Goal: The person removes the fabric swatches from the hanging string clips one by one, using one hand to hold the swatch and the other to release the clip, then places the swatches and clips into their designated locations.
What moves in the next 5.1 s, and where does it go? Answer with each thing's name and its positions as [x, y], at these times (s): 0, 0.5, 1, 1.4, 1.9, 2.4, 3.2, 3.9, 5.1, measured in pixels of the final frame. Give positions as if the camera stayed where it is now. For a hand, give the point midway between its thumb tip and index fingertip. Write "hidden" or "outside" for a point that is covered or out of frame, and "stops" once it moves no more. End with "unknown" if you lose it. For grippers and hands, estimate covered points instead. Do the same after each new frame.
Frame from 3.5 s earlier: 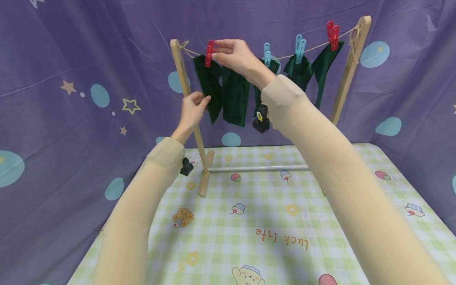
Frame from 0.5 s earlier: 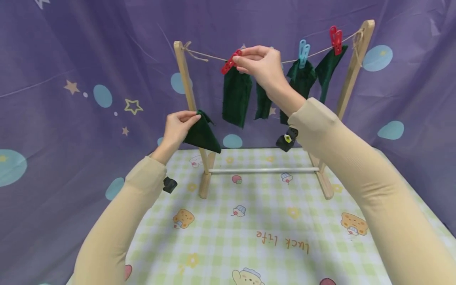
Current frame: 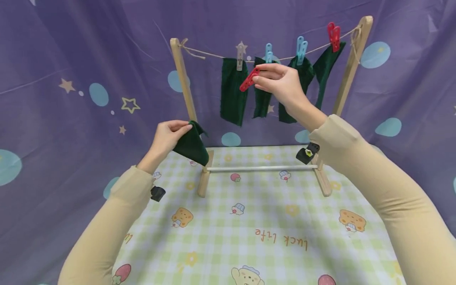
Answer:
dark green fabric swatch: [192, 146] [186, 159] [180, 172] [178, 182] [179, 187] [176, 195] [169, 201] [166, 203] [174, 204]
red clothespin: [249, 81] [271, 108] [291, 136] [299, 154] [305, 166] [305, 175] [303, 181] [303, 184] [303, 186]
left hand: [186, 124] [179, 140] [174, 155] [172, 166] [172, 173] [169, 181] [157, 192] [153, 196] [177, 163]
right hand: [249, 73] [272, 104] [291, 134] [298, 152] [305, 164] [305, 173] [303, 179] [304, 183] [292, 149]

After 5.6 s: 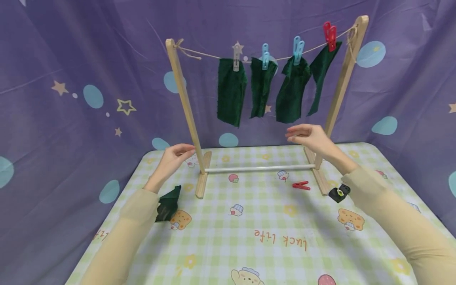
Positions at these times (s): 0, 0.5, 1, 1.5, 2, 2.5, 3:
left hand: [190, 148] [206, 134] [208, 116] [210, 104] [211, 103] [214, 103] [217, 107]
right hand: [283, 134] [271, 114] [259, 92] [249, 68] [241, 50] [236, 44] [233, 47]

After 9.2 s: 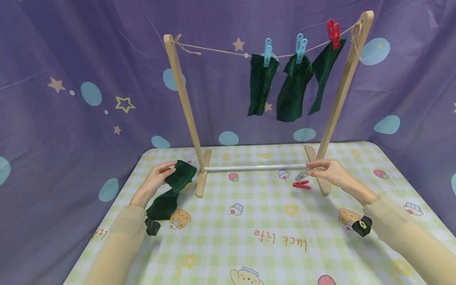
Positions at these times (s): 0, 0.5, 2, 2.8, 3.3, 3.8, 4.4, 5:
dark green fabric swatch: [180, 175] [179, 192] [177, 214] [176, 218] stops
gray clothespin: [302, 174] [303, 186] [304, 195] stops
left hand: [171, 165] [169, 183] [164, 220] [161, 221] [164, 196] [181, 179] [203, 159] [222, 132]
right hand: [302, 168] [304, 180] [307, 193] [307, 194] [305, 177] [301, 156] [297, 134] [286, 103]

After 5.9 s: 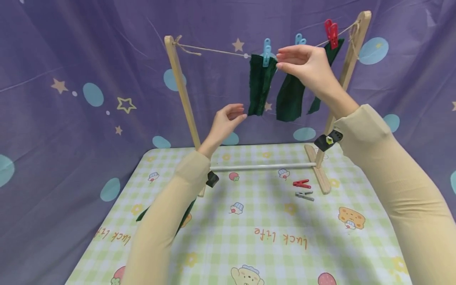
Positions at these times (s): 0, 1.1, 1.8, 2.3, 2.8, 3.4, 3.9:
dark green fabric swatch: [261, 85] [261, 85] [261, 85] [258, 86] [257, 85] [257, 85] [244, 124]
light blue clothespin: [266, 52] [266, 52] [266, 53] [268, 54] [269, 52] [269, 49] [273, 41]
right hand: [273, 59] [265, 43] [262, 44] [265, 47] [266, 44] [268, 40] [274, 33]

